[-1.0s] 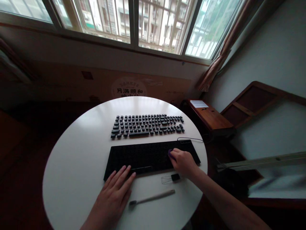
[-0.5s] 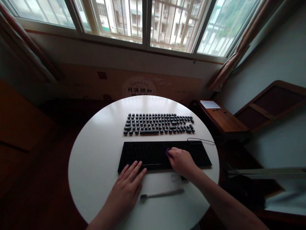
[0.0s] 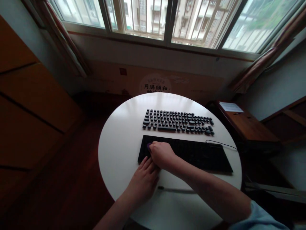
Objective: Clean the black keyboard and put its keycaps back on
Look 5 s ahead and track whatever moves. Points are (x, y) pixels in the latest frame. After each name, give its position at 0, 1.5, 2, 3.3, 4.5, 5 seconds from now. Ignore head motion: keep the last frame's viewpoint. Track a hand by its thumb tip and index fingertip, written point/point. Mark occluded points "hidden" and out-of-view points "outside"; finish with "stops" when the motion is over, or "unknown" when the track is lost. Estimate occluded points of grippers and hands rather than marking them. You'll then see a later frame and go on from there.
purple cleaning cloth: (149, 147) (150, 148) (145, 153) (161, 150) (209, 165) (222, 169)
left hand: (157, 176)/(165, 164) (143, 177)/(150, 164) (143, 176)/(149, 162) (146, 174)/(149, 161) stops
right hand: (151, 149)/(152, 152) (150, 149)/(153, 154) (146, 154)/(148, 159) (164, 155)/(163, 157) (212, 162)/(211, 167) (227, 164)/(224, 166)

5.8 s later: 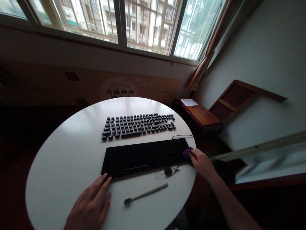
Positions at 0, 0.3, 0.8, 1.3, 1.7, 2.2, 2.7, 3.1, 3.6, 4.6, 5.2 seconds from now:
purple cleaning cloth: (188, 154) (194, 155) (188, 155) (181, 156) (175, 157) (175, 158) (164, 161) (157, 163) (155, 162) (114, 177) (100, 180)
left hand: (109, 196)/(111, 178) (109, 196)/(111, 178) (110, 196)/(112, 177) (110, 195)/(111, 178) (110, 196)/(112, 177) (110, 195)/(112, 178) (110, 196)/(112, 179) (109, 196)/(112, 180) (108, 197)/(112, 180) (106, 206)/(114, 191) (107, 208)/(115, 191)
right hand: (190, 153)/(190, 156) (197, 155)/(196, 159) (189, 157)/(189, 160) (182, 160)/(182, 162) (178, 160)/(177, 162) (178, 161)/(178, 163) (166, 163)/(167, 167) (159, 168)/(158, 168) (158, 166)/(156, 168) (121, 178)/(121, 185) (108, 184)/(108, 186)

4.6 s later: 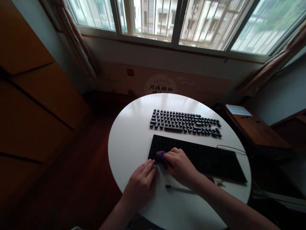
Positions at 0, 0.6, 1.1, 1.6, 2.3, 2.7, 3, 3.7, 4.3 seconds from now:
purple cleaning cloth: (161, 157) (150, 154) (170, 155) (190, 155) (158, 153) (165, 154) (180, 171) (158, 161) (154, 157)
right hand: (167, 161)/(166, 166) (156, 160)/(154, 162) (179, 158)/(176, 159) (184, 157)/(180, 139) (160, 160)/(154, 161) (171, 161)/(163, 158) (191, 173)/(176, 166) (162, 156)/(161, 157) (158, 154)/(158, 154)

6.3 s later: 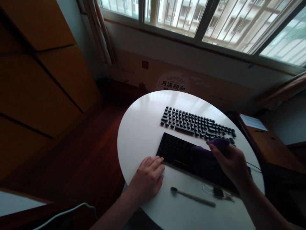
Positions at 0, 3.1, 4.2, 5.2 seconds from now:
purple cleaning cloth: (210, 152) hidden (218, 173) (257, 182)
left hand: (161, 175)/(166, 170) (161, 151)/(162, 151) (174, 166)/(178, 163) (175, 151)/(178, 142)

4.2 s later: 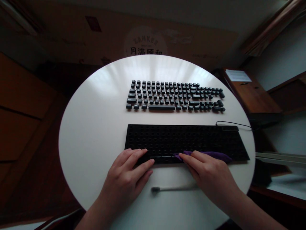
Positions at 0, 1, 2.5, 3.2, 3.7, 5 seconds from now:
purple cleaning cloth: (206, 157) (256, 163) (169, 134) (142, 126) (243, 131) hidden
left hand: (148, 168)/(154, 162) (144, 151)/(147, 135) (137, 139)/(139, 125) (132, 151)/(123, 134) stops
right hand: (187, 161)/(179, 156) (270, 182)/(270, 166) (174, 140)/(167, 138) (149, 133)/(145, 129) (249, 135)/(240, 132) (211, 142)/(207, 140)

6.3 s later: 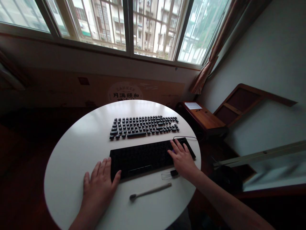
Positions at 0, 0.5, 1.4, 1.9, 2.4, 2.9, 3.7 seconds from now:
purple cleaning cloth: hidden (179, 153) (188, 172) (194, 167) (193, 171) (189, 159) (186, 158)
left hand: (116, 172)/(109, 160) (117, 172)/(110, 160) (123, 171)/(123, 157) (124, 171)/(122, 156) (126, 172)/(122, 156) (128, 175)/(123, 156) (130, 175)/(123, 156)
right hand: (174, 158)/(167, 151) (177, 157)/(172, 156) (179, 159)/(172, 155) (192, 150)/(186, 147) (183, 155)/(180, 154) (184, 144)/(182, 140) (181, 144)/(178, 138)

